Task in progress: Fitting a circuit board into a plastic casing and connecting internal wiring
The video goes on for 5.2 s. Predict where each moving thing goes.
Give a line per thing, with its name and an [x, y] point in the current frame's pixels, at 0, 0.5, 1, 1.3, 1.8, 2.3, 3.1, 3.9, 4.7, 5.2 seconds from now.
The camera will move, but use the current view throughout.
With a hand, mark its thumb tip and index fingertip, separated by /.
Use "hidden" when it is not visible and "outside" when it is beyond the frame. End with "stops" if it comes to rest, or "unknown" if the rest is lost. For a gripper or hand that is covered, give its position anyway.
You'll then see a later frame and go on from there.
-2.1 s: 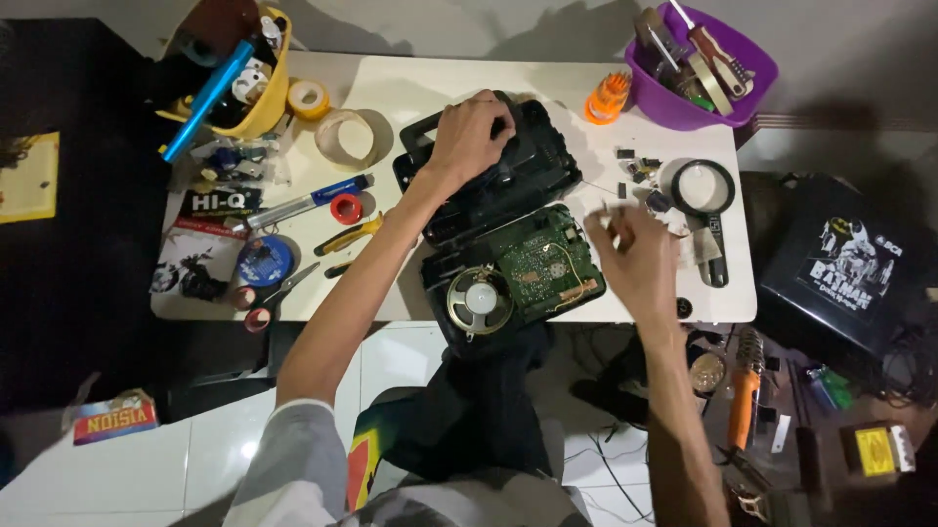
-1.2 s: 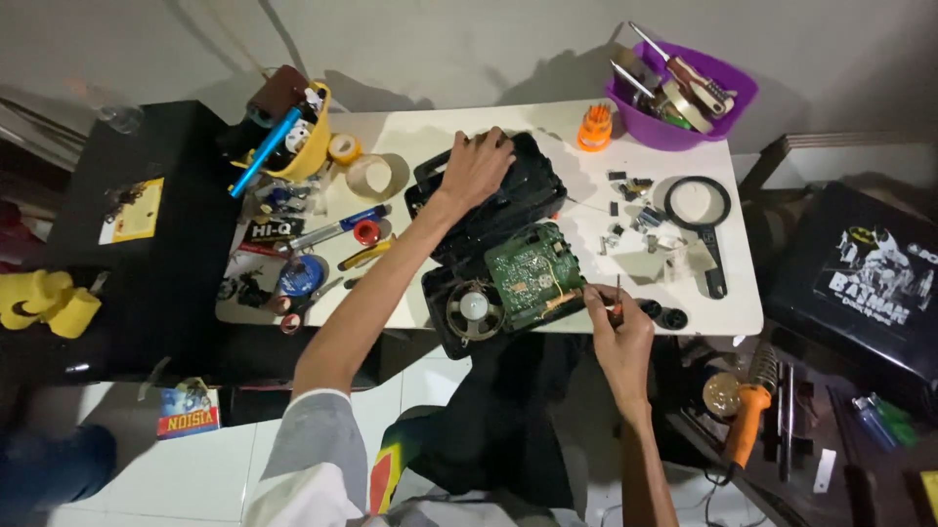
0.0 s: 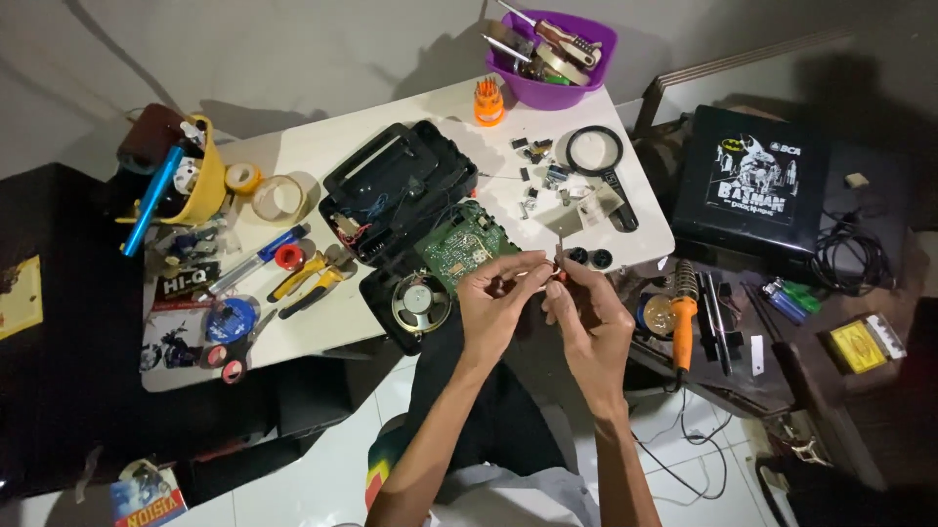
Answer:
small orange-handled blade tool: [560, 268] [565, 263] [583, 263] [588, 265] [587, 274] [592, 272] [562, 293] [560, 310] [528, 360] [514, 333]
left hand: [548, 271]/[543, 251] [559, 260]/[551, 243] [580, 258]/[576, 247] [583, 252]/[585, 244] [577, 245]/[581, 242] [578, 247]/[582, 246] [557, 290]/[552, 285] [528, 313]/[519, 314] [500, 352]/[503, 345] [493, 326]/[497, 313]
right hand: [558, 286]/[560, 257] [563, 279]/[567, 255] [571, 279]/[578, 259] [576, 272]/[583, 256] [595, 268]/[586, 254] [601, 273]/[588, 258] [569, 303]/[561, 282] [564, 322]/[556, 308] [534, 367]/[526, 358] [519, 342]/[513, 333]

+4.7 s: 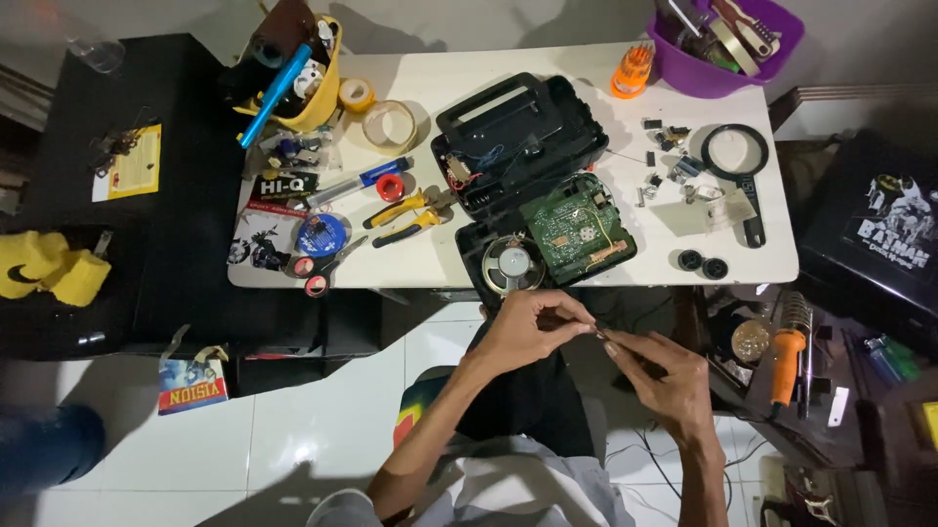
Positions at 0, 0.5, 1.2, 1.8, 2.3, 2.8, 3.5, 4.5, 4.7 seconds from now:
small orange-handled blade tool: [608, 340] [597, 309] [632, 281] [639, 274] [642, 243] [644, 240] [640, 237] [639, 221] [639, 221]
thin yellow wire: [601, 230] [601, 230] [601, 230] [608, 219] [622, 207] [631, 211] [639, 219] [637, 208] [638, 208]
left hand: [584, 325]/[590, 318] [586, 297]/[593, 284] [578, 205]/[585, 195] [583, 195]/[589, 196] [595, 186]/[611, 175] [609, 197]/[609, 179] [638, 208]/[635, 196] [621, 193]/[619, 183] [620, 194]/[621, 182]
right hand: [612, 348]/[608, 337] [601, 320]/[596, 309] [625, 288]/[619, 276] [636, 282]/[624, 270] [615, 238]/[624, 228] [623, 232]/[623, 229] [619, 240]/[616, 241] [656, 236]/[640, 215] [654, 233]/[642, 210]

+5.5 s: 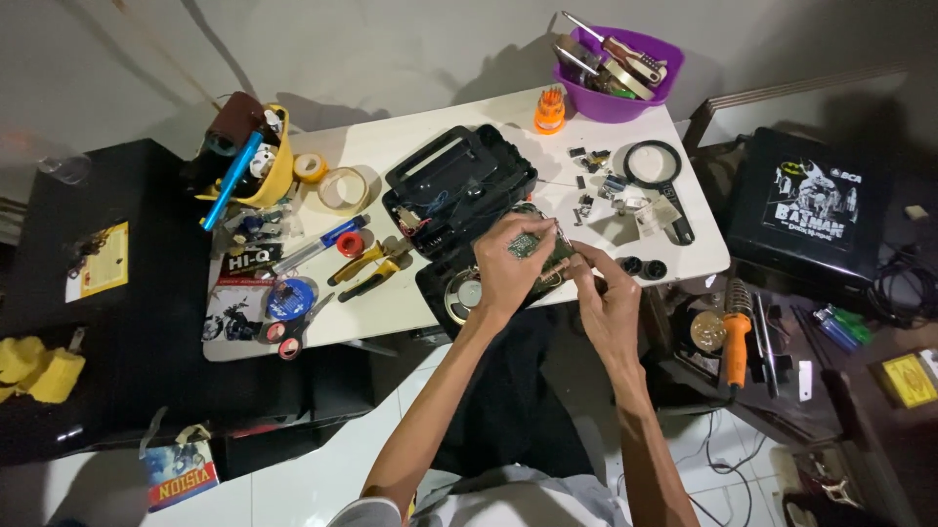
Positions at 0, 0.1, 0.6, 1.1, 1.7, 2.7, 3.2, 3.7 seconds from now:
small orange-handled blade tool: [569, 252] [569, 250] [568, 257] [567, 262] [570, 279] hidden hidden hidden
thin yellow wire: [561, 244] [561, 247] [560, 252] [554, 257] [535, 267] [524, 277] [532, 281] [523, 290]
bunch of thin black and silver tubes: [767, 341] [767, 341] [767, 341] [767, 341] [767, 341] [749, 311] stops
left hand: [551, 229]/[554, 221] [549, 229]/[554, 221] [552, 232]/[556, 226] [552, 239]/[552, 230] [529, 232]/[529, 235] [522, 240]/[518, 250] [533, 246]/[529, 253] [524, 254]/[521, 260]
right hand: [580, 257]/[569, 240] [579, 258]/[569, 243] [581, 262]/[568, 247] [578, 268]/[564, 254] [583, 297]/[570, 272] [729, 348]/[761, 358] [743, 342]/[776, 346] [736, 356]/[750, 352]

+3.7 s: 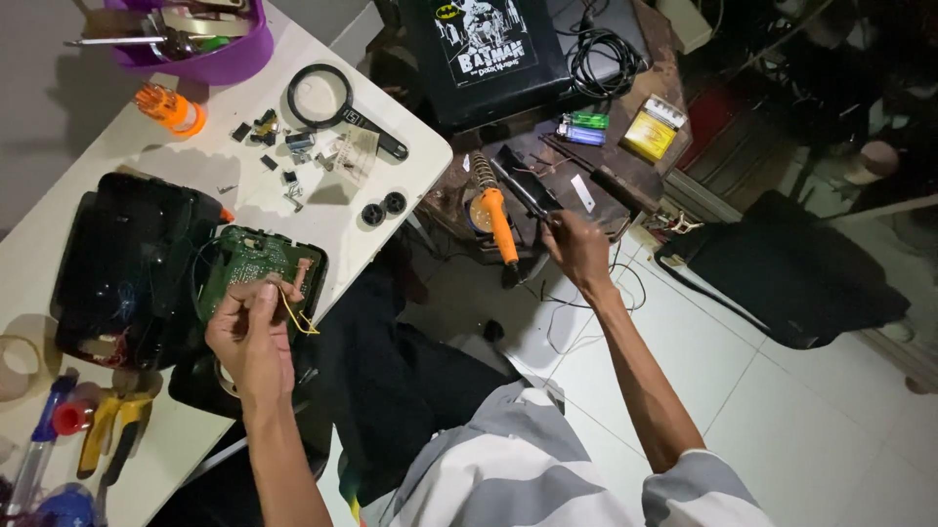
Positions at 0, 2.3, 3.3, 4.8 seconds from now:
thin yellow wire: [296, 318] [343, 291] stops
bunch of thin black and silver tubes: [528, 184] [480, 228] stops
left hand: [269, 283]/[273, 290] [337, 283]/[348, 283] [346, 285]/[356, 287] [337, 278]/[338, 278]
right hand: [543, 227]/[550, 217] [388, 258]/[383, 256] [351, 274]/[352, 281] [349, 272]/[349, 287]

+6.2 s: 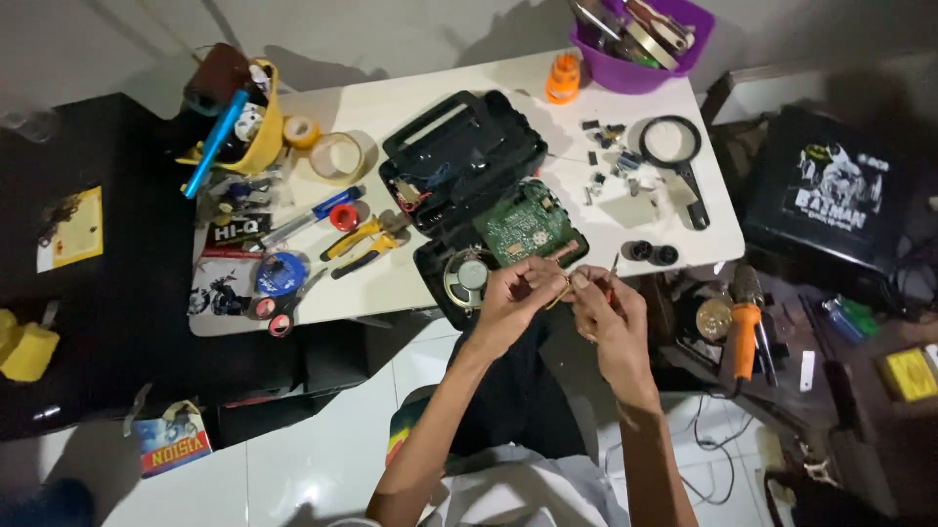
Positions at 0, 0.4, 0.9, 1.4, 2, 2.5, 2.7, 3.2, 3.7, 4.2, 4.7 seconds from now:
small orange-handled blade tool: [610, 285] [613, 285] [611, 293] [589, 292] [592, 282] [591, 279] [591, 279] [595, 277] stops
left hand: [562, 280]/[564, 280] [562, 279]/[563, 280] [560, 272]/[560, 272] [541, 264]/[539, 261] [538, 268]/[536, 252] [538, 274]/[539, 266] [541, 275]/[542, 270] [545, 273]/[546, 272] [548, 279]/[549, 273] [547, 283]/[550, 277] [545, 274]/[549, 275]
right hand: [578, 276]/[571, 297] [581, 274]/[572, 285] [581, 280]/[574, 281] [561, 281]/[555, 282] [563, 272]/[552, 283] [568, 279]/[564, 282] [568, 279]/[562, 285] stops

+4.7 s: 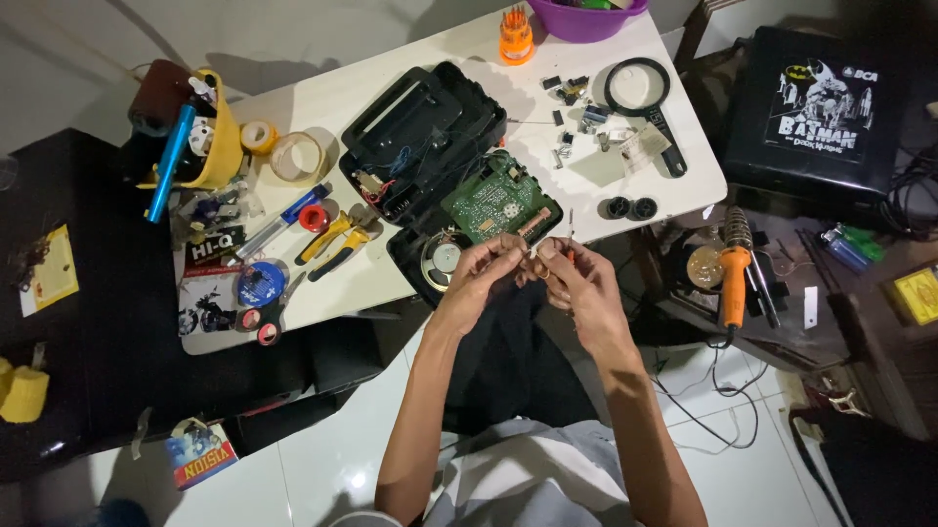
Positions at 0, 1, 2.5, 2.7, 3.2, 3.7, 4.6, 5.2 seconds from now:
small orange-handled blade tool: [570, 246] [564, 251] [572, 260] [570, 252] [559, 248] [557, 255] [549, 259] [545, 255]
right hand: [541, 248]/[541, 264] [540, 248]/[535, 270] [542, 251]/[541, 273] [542, 258]/[538, 256] [530, 245]/[528, 259] [527, 254]/[525, 264] [526, 257]/[524, 280] [524, 261]/[519, 275]

